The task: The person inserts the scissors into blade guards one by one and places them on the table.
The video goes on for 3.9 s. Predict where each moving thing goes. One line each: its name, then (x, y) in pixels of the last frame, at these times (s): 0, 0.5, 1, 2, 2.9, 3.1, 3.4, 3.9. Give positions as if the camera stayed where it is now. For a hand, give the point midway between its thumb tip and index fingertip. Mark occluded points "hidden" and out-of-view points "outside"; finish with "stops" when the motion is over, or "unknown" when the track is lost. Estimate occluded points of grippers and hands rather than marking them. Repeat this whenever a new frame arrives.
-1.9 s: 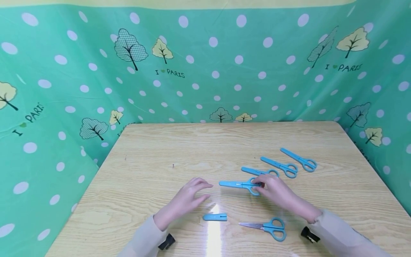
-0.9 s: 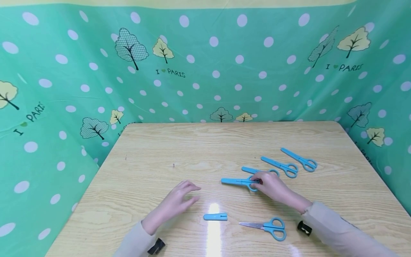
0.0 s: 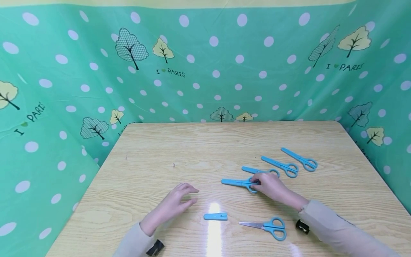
left hand: (195, 198) (197, 199) (198, 203) (209, 210) (214, 217) stops
right hand: (249, 186) (250, 187) (256, 188) (265, 208) (272, 228) stops

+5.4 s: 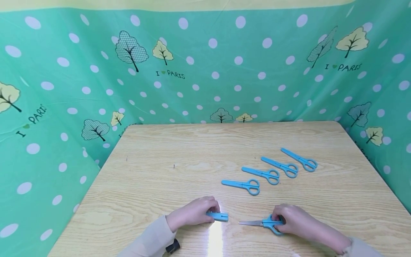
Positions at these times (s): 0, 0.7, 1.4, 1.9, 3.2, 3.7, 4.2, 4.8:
blue-handled scissors: (265, 223) (263, 213) (259, 204) (257, 203) (254, 202) (251, 202) stops
blue blade guard: (217, 216) (217, 209) (218, 203) (219, 201) (223, 201) (226, 202) stops
left hand: (215, 220) (215, 212) (216, 207) (216, 205) (221, 205) (223, 205) stops
right hand: (272, 229) (270, 217) (268, 209) (267, 208) (263, 207) (259, 207) (257, 206) (255, 205)

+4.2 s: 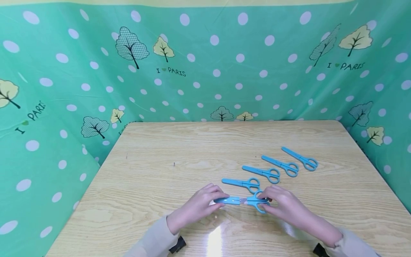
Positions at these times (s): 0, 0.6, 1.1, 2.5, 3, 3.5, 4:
blue blade guard: (227, 201) (229, 201) (232, 202) (231, 201) (237, 201) (242, 201) hidden
left hand: (225, 204) (225, 204) (228, 205) (226, 203) (218, 201) (209, 199) unknown

